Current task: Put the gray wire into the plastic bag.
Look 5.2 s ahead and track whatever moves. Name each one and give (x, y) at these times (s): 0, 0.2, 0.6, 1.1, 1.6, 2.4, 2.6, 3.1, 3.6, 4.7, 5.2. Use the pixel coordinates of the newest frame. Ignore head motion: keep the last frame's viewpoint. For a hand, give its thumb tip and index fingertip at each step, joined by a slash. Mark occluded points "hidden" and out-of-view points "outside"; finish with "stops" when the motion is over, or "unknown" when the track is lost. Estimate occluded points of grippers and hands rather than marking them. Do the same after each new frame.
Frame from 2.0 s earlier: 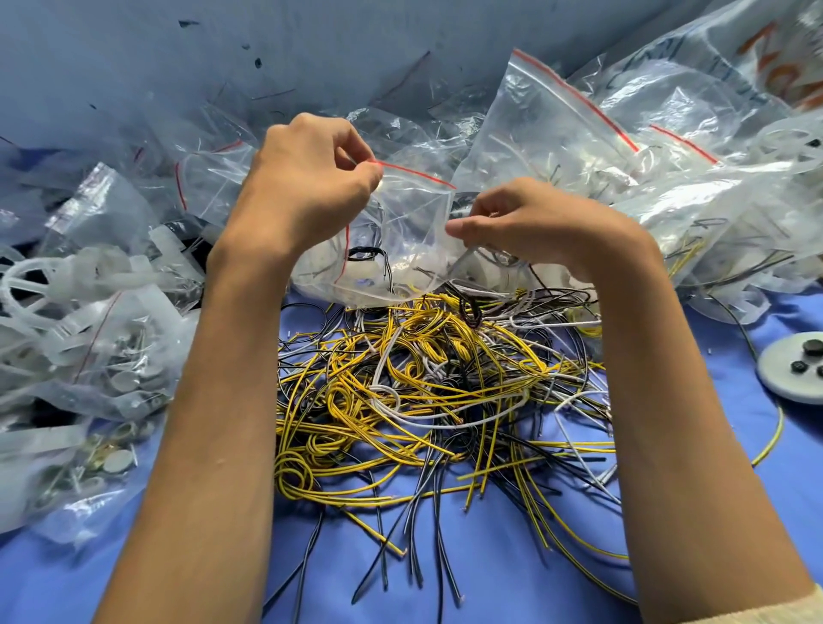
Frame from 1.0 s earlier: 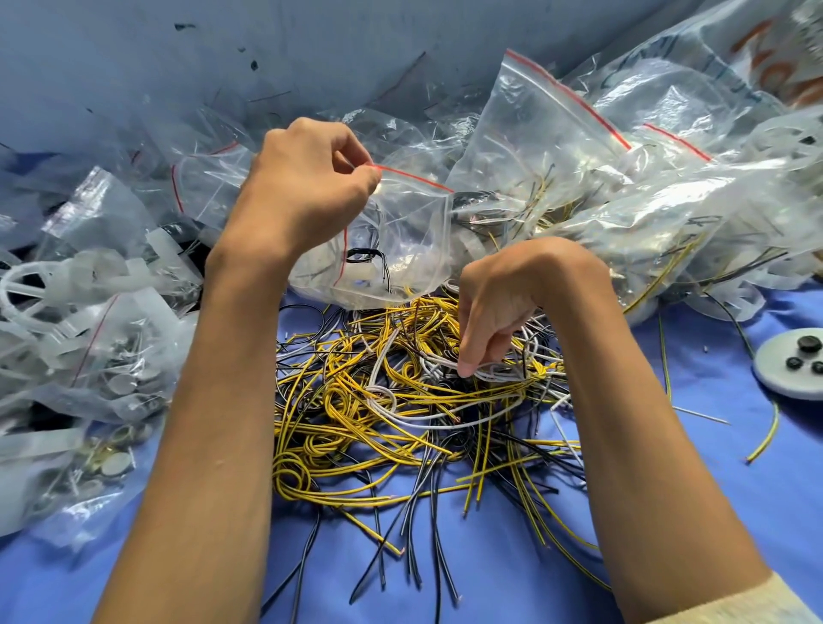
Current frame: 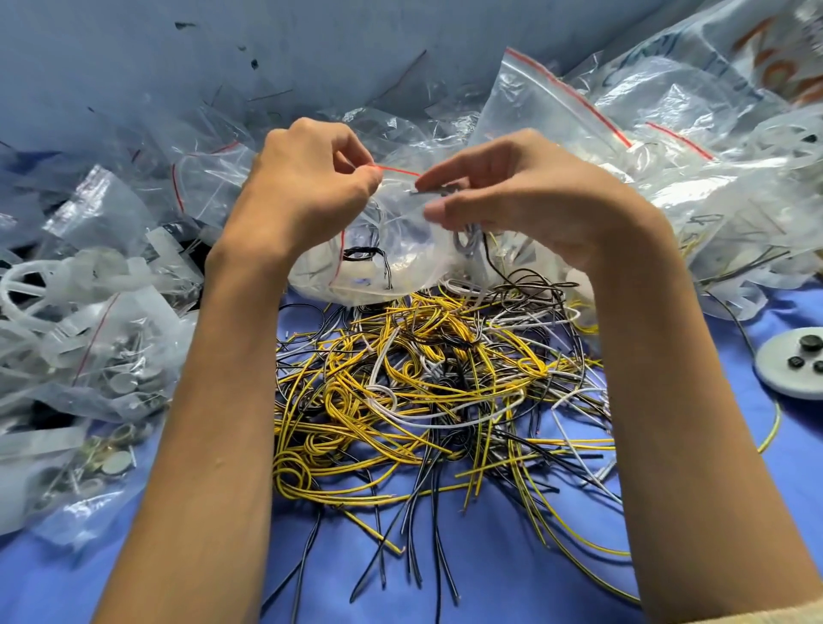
clear zip bag with red seal: (379, 238) (378, 237) (379, 238) (383, 247) (389, 251) (387, 256) (387, 257) (387, 254) (385, 246) (371, 251) (363, 254)
knotted gray wire bundle: (465, 225) (461, 216) (495, 204) (475, 216) (461, 206) (429, 204) (425, 203) (432, 202) (469, 154) (362, 231) (363, 241)
left hand: (381, 160)/(377, 169) (382, 161)/(380, 167) (383, 160)/(378, 166) (370, 183)/(403, 165) (437, 189)/(418, 215) (435, 197)/(427, 209) (430, 198)/(418, 210) (428, 190)/(430, 204) (385, 190)/(403, 193) (356, 187)/(395, 183) (351, 221)/(399, 220)
right hand: (424, 217)/(412, 190) (443, 241)/(412, 171) (465, 174)/(457, 136) (447, 192)/(446, 181) (453, 167)/(466, 161) (440, 259)/(444, 242) (445, 239)/(451, 229) (426, 240)/(438, 246) (482, 175)/(490, 194) (398, 238)/(377, 235) (420, 247)/(378, 239)

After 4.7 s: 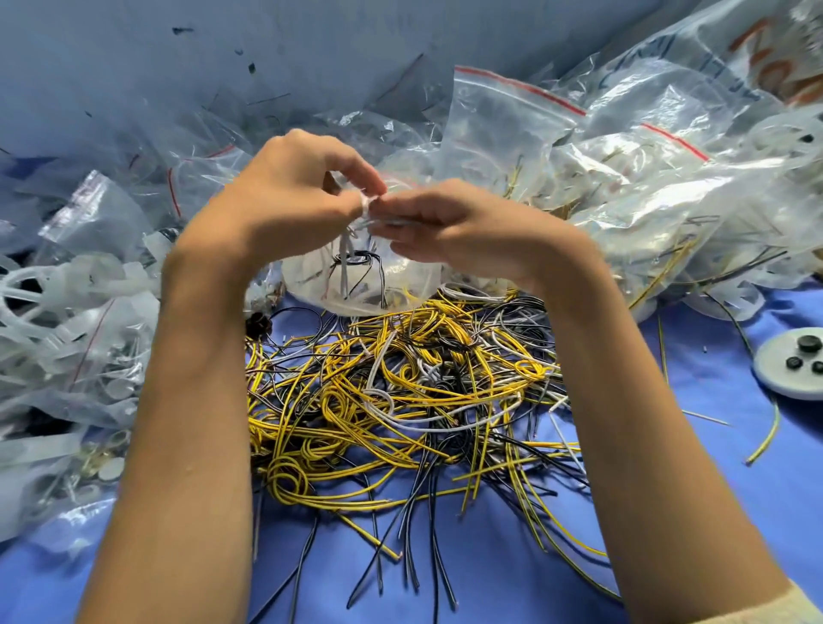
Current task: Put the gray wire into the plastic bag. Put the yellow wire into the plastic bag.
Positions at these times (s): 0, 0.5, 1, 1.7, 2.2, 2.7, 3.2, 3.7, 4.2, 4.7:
clear zip bag with red seal: (366, 255) (359, 257) (400, 274) (410, 275) (392, 229) (366, 232) (380, 260) (354, 246) (369, 245) (353, 245)
knotted gray wire bundle: (358, 234) (359, 244) (368, 274) (391, 260) (379, 226) (355, 232) (380, 267) (354, 257) hidden hidden
knotted yellow wire bundle: hidden hidden hidden hidden hidden hidden (423, 314) (423, 314) (437, 312) (459, 214)
left hand: (351, 191)/(390, 187) (346, 225)/(394, 224) (469, 213)/(504, 155) (371, 265)/(353, 271) (333, 158)/(314, 186) (311, 144)/(297, 180) (438, 153)/(417, 155) (299, 186)/(317, 163) (331, 192)/(351, 178) (313, 180)/(336, 165)
right hand: (394, 242)/(373, 238) (416, 250)/(374, 242) (419, 264)/(393, 242) (447, 224)/(441, 208) (518, 116)/(436, 193) (441, 230)/(409, 226) (417, 225)/(400, 246) (414, 258)/(434, 257) (440, 314)/(430, 305) (458, 190)/(452, 205)

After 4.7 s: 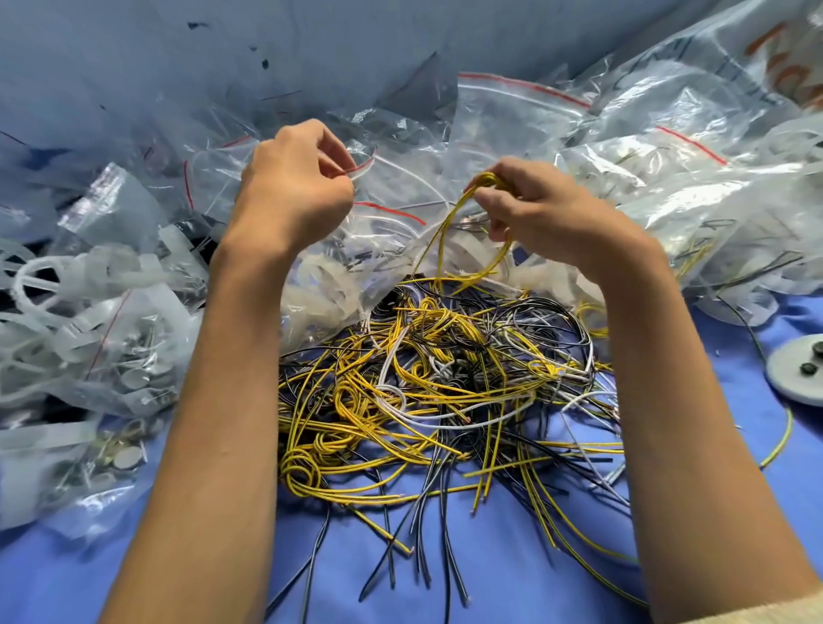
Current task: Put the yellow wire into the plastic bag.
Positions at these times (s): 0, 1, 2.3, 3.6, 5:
clear zip bag with red seal: (369, 242) (399, 264) (392, 283) (379, 251) (392, 269)
knotted yellow wire bundle: (476, 212) (498, 177) (420, 302) (426, 249) (398, 256)
left hand: (332, 176)/(354, 161) (422, 186)/(465, 205) (459, 202)/(493, 232) (377, 149)/(408, 168) (445, 152)/(498, 136)
right hand: (475, 189)/(468, 203) (488, 129)/(484, 146) (402, 261)/(398, 260) (419, 206)/(421, 238) (438, 211)/(423, 233)

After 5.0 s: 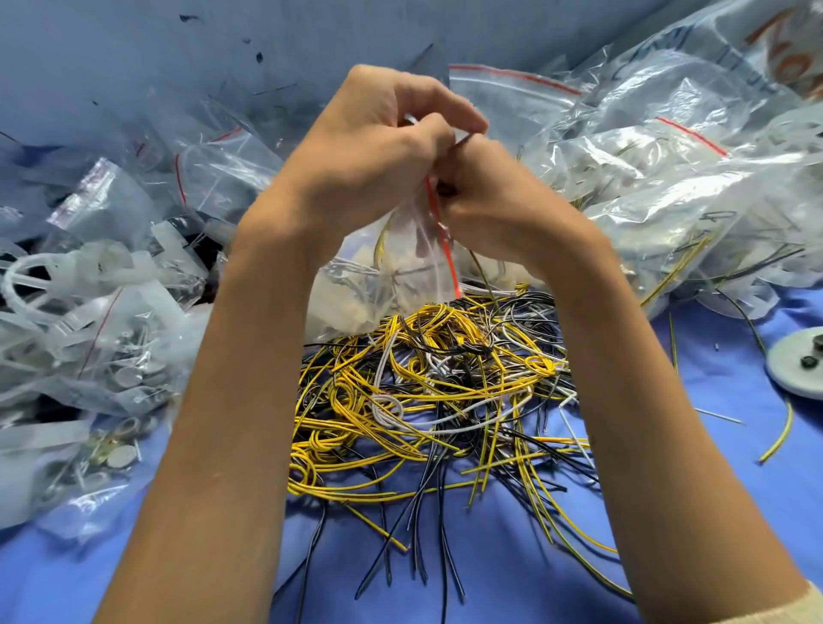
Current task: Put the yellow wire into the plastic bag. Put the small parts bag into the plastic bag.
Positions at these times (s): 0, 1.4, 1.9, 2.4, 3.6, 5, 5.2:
clear zip bag with red seal: (386, 264) (422, 254) (430, 260) (415, 233) (415, 234) (415, 250) (416, 256)
knotted yellow wire bundle: (392, 251) hidden (404, 277) (356, 214) (379, 254) hidden (442, 240)
small black round part: hidden hidden hidden hidden hidden (472, 155) (449, 177)
left hand: (438, 143)/(492, 127) (470, 148)/(511, 126) (374, 258)/(348, 272) (364, 249)/(354, 223) (346, 296)/(321, 299) (494, 164)/(494, 154) (479, 184)/(467, 178)

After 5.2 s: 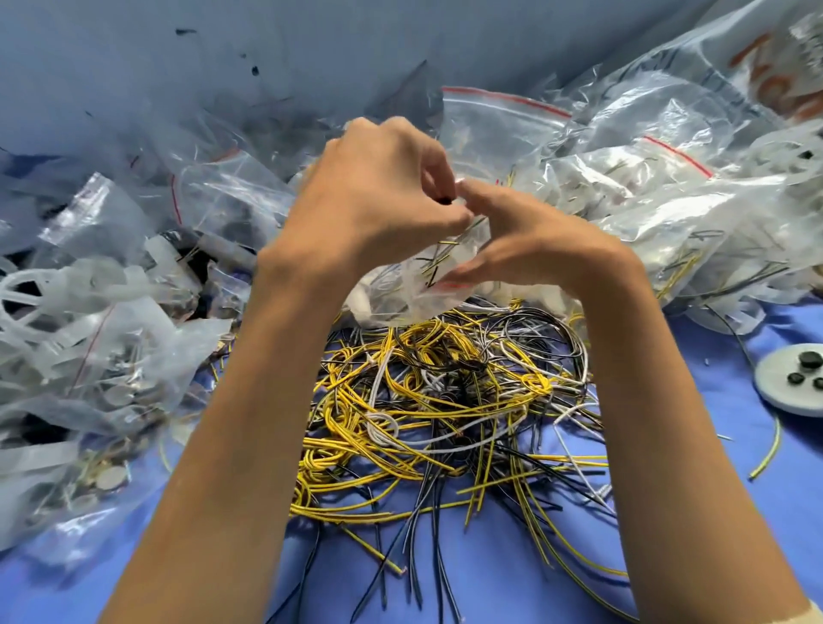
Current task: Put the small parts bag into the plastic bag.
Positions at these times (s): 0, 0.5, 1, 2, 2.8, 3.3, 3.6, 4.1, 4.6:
clear zip bag with red seal: (411, 275) (408, 269) (425, 262) (385, 265) (408, 274) (402, 295) (402, 295) (402, 295) (431, 283)
knotted yellow wire bundle: (437, 260) (441, 241) (438, 250) (345, 286) (355, 299) (360, 299) (360, 299) (360, 299) hidden
small bag of metal parts: (228, 293) (228, 293) (228, 293) (270, 301) (355, 244) (417, 258) (459, 241) (458, 208) (528, 210)
small black round part: (444, 201) (418, 251) hidden hidden (387, 301) (386, 305) (386, 305) hidden hidden
left hand: (473, 208)/(461, 200) (423, 260)/(422, 210) (403, 244)/(424, 214) (281, 278)/(299, 262) (371, 182)/(375, 169) (446, 159)/(421, 175) (461, 222)/(449, 184) (408, 177)/(418, 197) (475, 183)/(473, 210)
right hand: (430, 285)/(421, 201) (420, 287)/(427, 163) (418, 279)/(412, 199) (404, 275)/(401, 246) (388, 259)/(392, 206) (415, 189)/(421, 196) (458, 127)/(477, 183) (432, 151)/(450, 186) (507, 151)/(524, 173)

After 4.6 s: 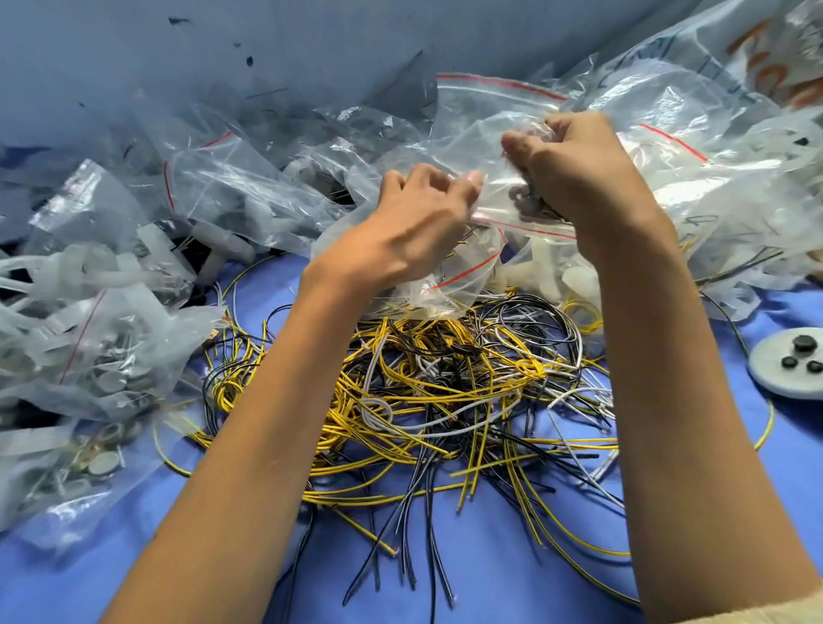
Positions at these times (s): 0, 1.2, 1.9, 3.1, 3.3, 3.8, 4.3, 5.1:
clear zip bag with red seal: (424, 264) (408, 254) (404, 269) (378, 199) (379, 202) (393, 206) (404, 221) (417, 190)
knotted yellow wire bundle: hidden (369, 273) hidden (355, 236) (350, 247) (361, 247) (364, 257) (397, 234)
small bag of metal parts: (521, 187) (440, 191) (429, 275) (395, 238) (396, 241) (403, 252) (413, 262) (448, 239)
small black round part: hidden hidden hidden (337, 280) (342, 285) (351, 297) (350, 299) (385, 294)
left hand: (469, 164)/(467, 193) (423, 213)/(451, 139) (439, 207)/(492, 128) (366, 95)/(339, 84) (317, 98)/(318, 91) (330, 113)/(317, 83) (330, 125)/(319, 118) (298, 86)/(260, 39)
right hand: (501, 133)/(518, 154) (423, 217)/(420, 182) (410, 275)/(398, 260) (468, 178)/(463, 171) (465, 161)/(460, 147) (484, 168)/(485, 130) (500, 184)/(499, 178) (537, 86)/(558, 98)

